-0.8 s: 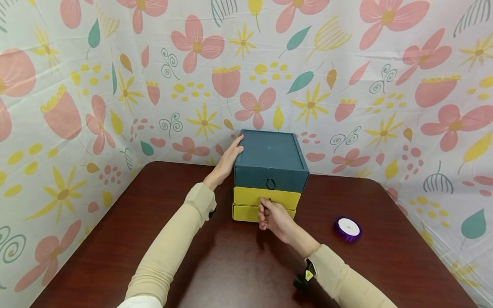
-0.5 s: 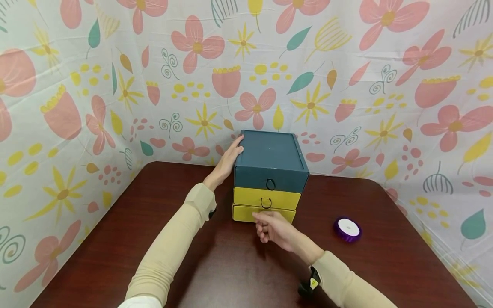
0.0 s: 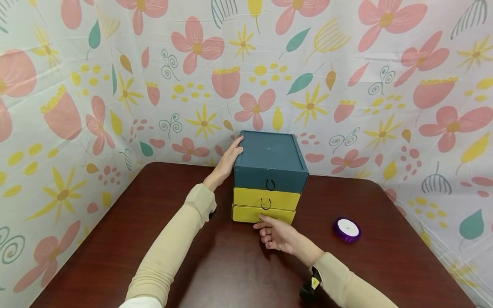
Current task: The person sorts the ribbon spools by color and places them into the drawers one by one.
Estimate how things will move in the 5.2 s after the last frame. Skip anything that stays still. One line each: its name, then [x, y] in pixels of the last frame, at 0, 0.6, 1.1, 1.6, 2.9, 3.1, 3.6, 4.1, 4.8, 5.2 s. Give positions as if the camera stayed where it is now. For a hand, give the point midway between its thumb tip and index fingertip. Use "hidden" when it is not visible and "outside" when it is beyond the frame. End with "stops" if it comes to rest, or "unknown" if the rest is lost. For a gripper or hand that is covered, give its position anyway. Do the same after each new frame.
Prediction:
yellow drawer with black loop handle: [262, 214] [262, 214] [263, 217] [264, 222] [265, 232] stops
right hand: [264, 222] [265, 220] [264, 226] [265, 235] [266, 256] [266, 258] [272, 258] [321, 210] [341, 217] [343, 222]

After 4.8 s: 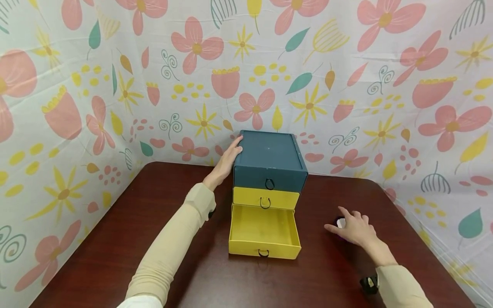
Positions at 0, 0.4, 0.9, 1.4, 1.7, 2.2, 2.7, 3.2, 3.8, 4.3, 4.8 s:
purple ribbon spool: [344, 227] [344, 226] [336, 223] [320, 221] [309, 221] [281, 223] [266, 226] stops
right hand: [341, 216] [343, 221] [335, 219] [317, 214] [305, 215] [280, 220] [267, 223] [271, 233] [265, 262] [264, 253] [265, 247]

